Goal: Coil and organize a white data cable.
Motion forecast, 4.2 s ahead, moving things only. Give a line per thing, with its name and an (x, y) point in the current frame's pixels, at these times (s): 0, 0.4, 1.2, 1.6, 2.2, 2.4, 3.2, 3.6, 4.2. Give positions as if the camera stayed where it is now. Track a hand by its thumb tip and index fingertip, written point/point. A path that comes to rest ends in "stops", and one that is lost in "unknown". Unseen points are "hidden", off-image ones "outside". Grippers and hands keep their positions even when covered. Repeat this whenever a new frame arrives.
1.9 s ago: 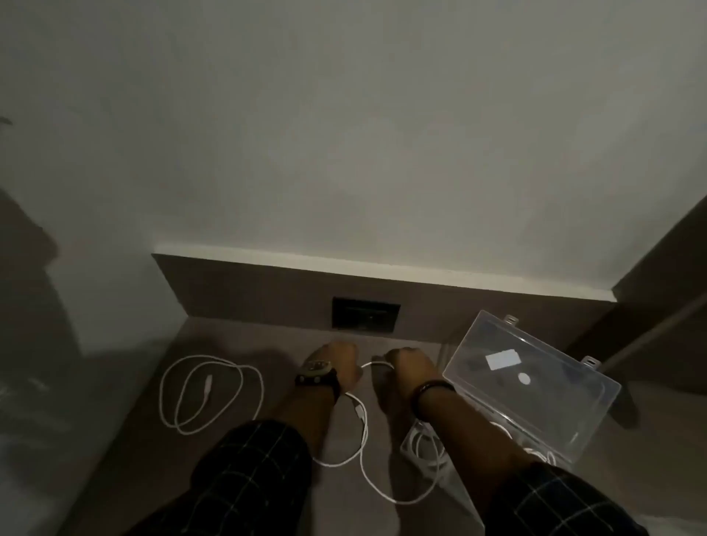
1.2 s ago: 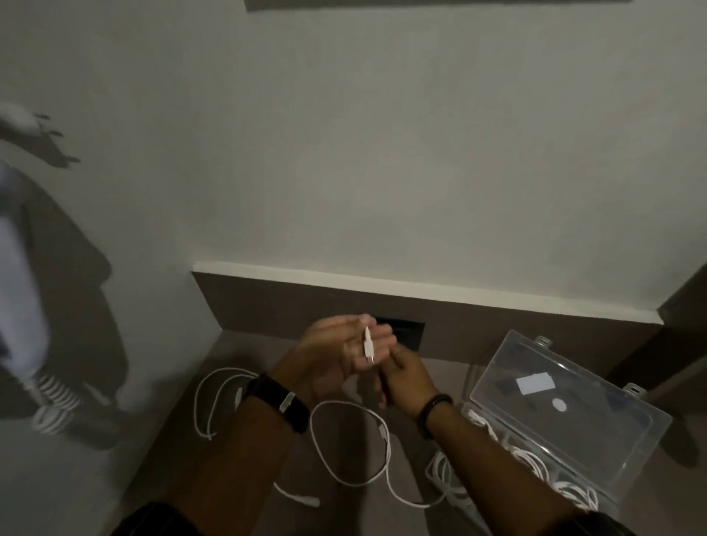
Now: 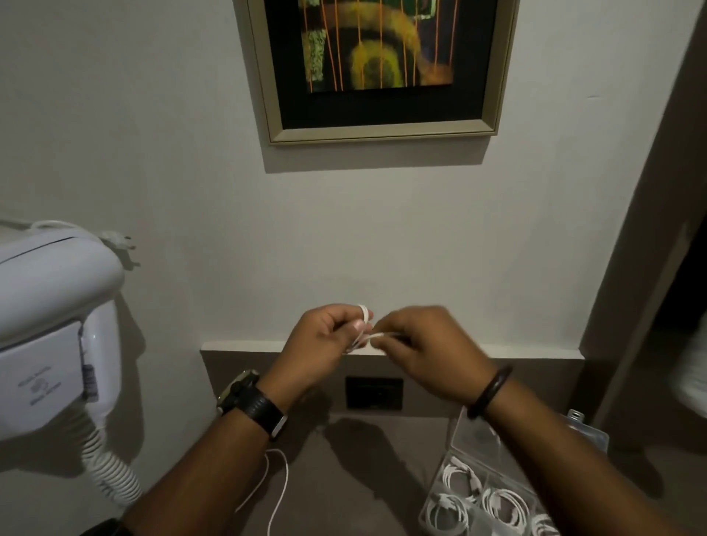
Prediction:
white data cable: (363, 329) (385, 337) (389, 319) (375, 301) (311, 300) (331, 323) (350, 300) (384, 319) (360, 311)
left hand: (357, 320)/(371, 317) (379, 325)/(404, 320) (384, 306)/(405, 301) (376, 285)/(387, 290) (301, 302)/(312, 303) (328, 293)/(345, 299) (334, 267)/(359, 282) (379, 312)/(393, 319) (357, 262)/(373, 269)
right hand: (368, 335)/(373, 344) (392, 320)/(384, 330) (388, 314)/(385, 339) (371, 363)/(388, 384) (445, 329)/(443, 346) (391, 353)/(401, 343) (399, 285)/(373, 314) (390, 298)/(387, 309) (354, 349)/(364, 378)

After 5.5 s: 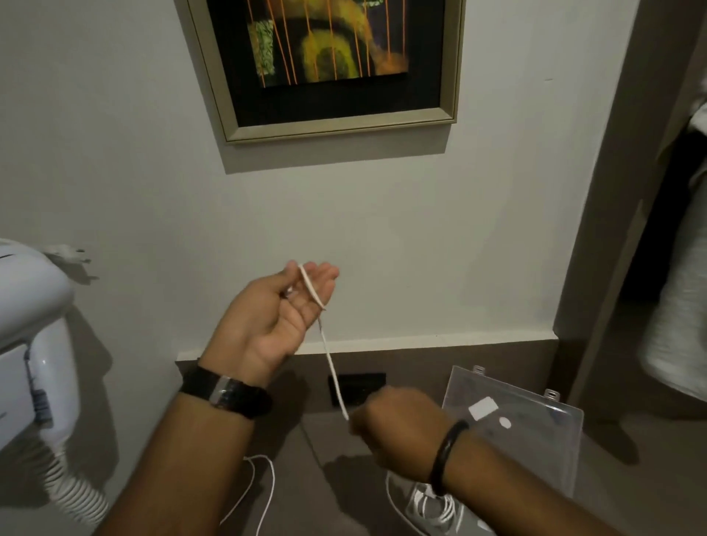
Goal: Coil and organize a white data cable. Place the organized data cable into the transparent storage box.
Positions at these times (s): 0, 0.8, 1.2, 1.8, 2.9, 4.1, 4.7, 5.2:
white data cable: (319, 306) (329, 296) (366, 326) (380, 341) (396, 370) (435, 359) (471, 440) (480, 518)
left hand: (300, 265)/(317, 267) (324, 268)/(342, 265) (362, 306)/(391, 315) (374, 320)/(398, 327) (397, 337)/(411, 365) (439, 320)/(441, 343) (472, 395)/(484, 424) (481, 495)/(471, 472)
right hand: (363, 427)/(356, 429) (324, 372)/(345, 395) (379, 282)/(370, 288) (394, 274)/(391, 279) (405, 349)/(393, 346) (438, 358)/(425, 357) (485, 416)/(465, 421) (493, 503)/(494, 526)

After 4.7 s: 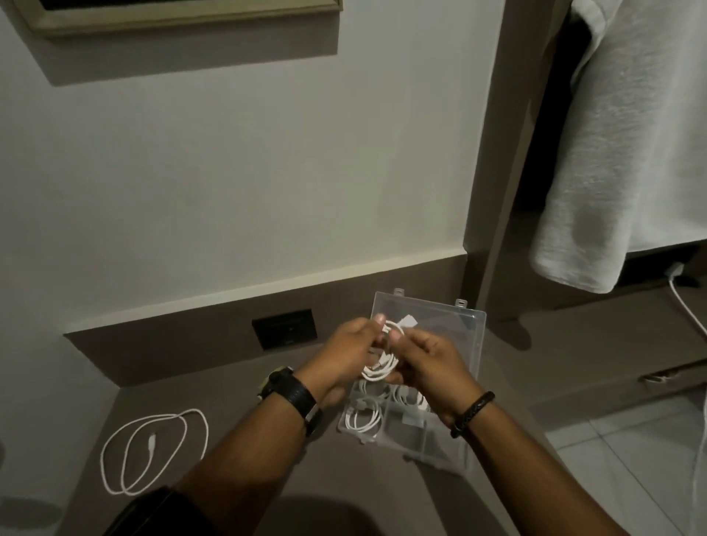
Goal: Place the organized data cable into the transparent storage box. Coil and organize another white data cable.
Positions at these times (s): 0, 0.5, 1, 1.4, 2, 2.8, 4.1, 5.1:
white data cable: (382, 354) (401, 411) (406, 422) (405, 422) (408, 424) hidden (392, 439) (392, 439)
white data cable: (150, 449) (150, 449) (150, 449) (150, 449) (150, 449) (150, 449) (290, 433) (238, 363)
left hand: (382, 313)/(394, 337) (400, 398)/(393, 382) (394, 416)/(401, 415) (393, 422)/(393, 425) (379, 428)/(379, 436) (307, 420)/(311, 415) (221, 364)/(231, 377) (218, 357)/(236, 357)
right hand: (393, 330)/(376, 338) (412, 403)/(411, 421) (426, 420)/(425, 424) (422, 435)/(414, 430) (421, 441)/(421, 436) (374, 410)/(370, 410) (220, 334)/(227, 359) (223, 350)/(246, 361)

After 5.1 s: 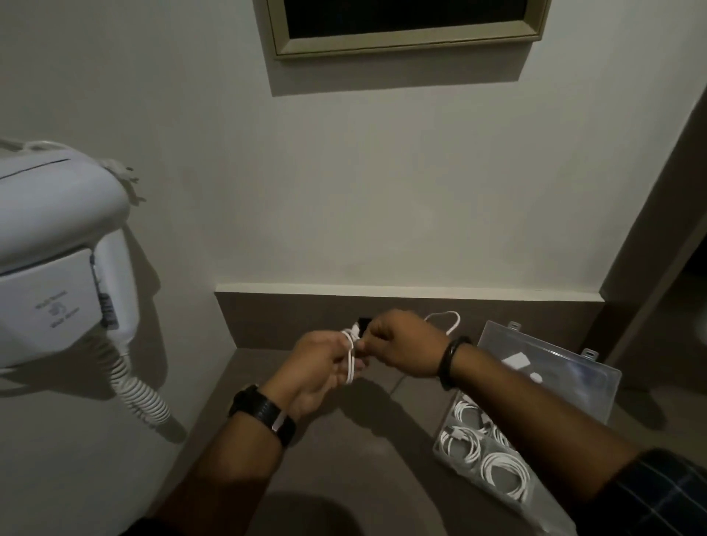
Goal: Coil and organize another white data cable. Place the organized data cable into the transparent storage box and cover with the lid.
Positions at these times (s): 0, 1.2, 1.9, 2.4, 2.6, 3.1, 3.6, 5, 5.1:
white data cable: (351, 354) (370, 332) (356, 317) (376, 345) (366, 338) (382, 336) (424, 356) (549, 501) (544, 501)
left hand: (348, 343)/(365, 348) (359, 310)/(394, 317) (340, 281)/(375, 303) (375, 307)/(401, 341) (370, 301)/(384, 326) (391, 302)/(391, 316) (420, 325)/(434, 346) (530, 478)/(548, 474) (539, 490)/(548, 471)
right hand: (358, 338)/(377, 354) (368, 373)/(371, 384) (355, 384)/(367, 408) (387, 310)/(410, 323) (379, 319)/(394, 341) (385, 366)/(385, 361) (434, 374)/(418, 366) (567, 498)/(570, 505) (563, 496)/(566, 495)

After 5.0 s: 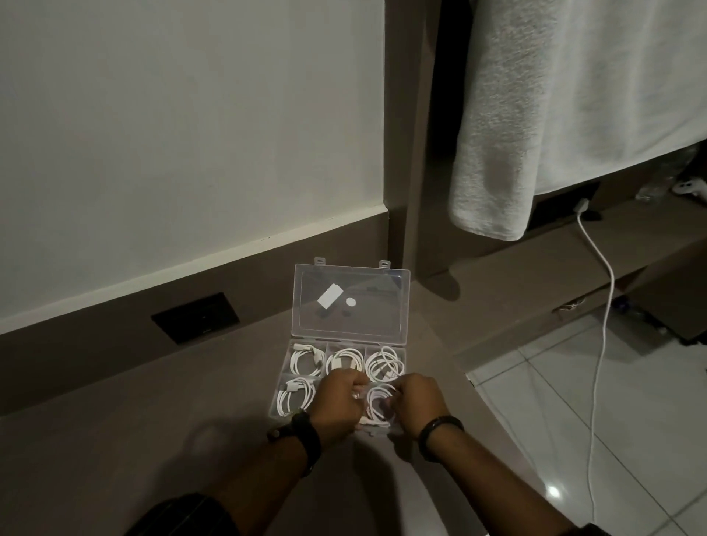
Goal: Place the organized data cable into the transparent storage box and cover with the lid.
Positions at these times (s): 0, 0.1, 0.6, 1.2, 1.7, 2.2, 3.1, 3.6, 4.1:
transparent storage box with hinged lid: (348, 345) (348, 345) (348, 345) (348, 345) (348, 345) (338, 363) (344, 377) (335, 354) (328, 317)
left hand: (355, 398)/(369, 387) (364, 404)/(370, 383) (349, 410)/(359, 404) (352, 411)/(362, 414) (293, 314)/(280, 310) (267, 279)/(293, 304) (291, 420)/(295, 398) (293, 408)/(295, 385) (301, 363)/(299, 363)
right hand: (386, 398)/(390, 401) (383, 398)/(388, 395) (394, 396)/(393, 395) (398, 397)/(398, 408) (411, 314)/(420, 311) (403, 289)/(389, 307) (382, 445)/(388, 402) (376, 383)/(373, 347) (369, 348)/(360, 305)

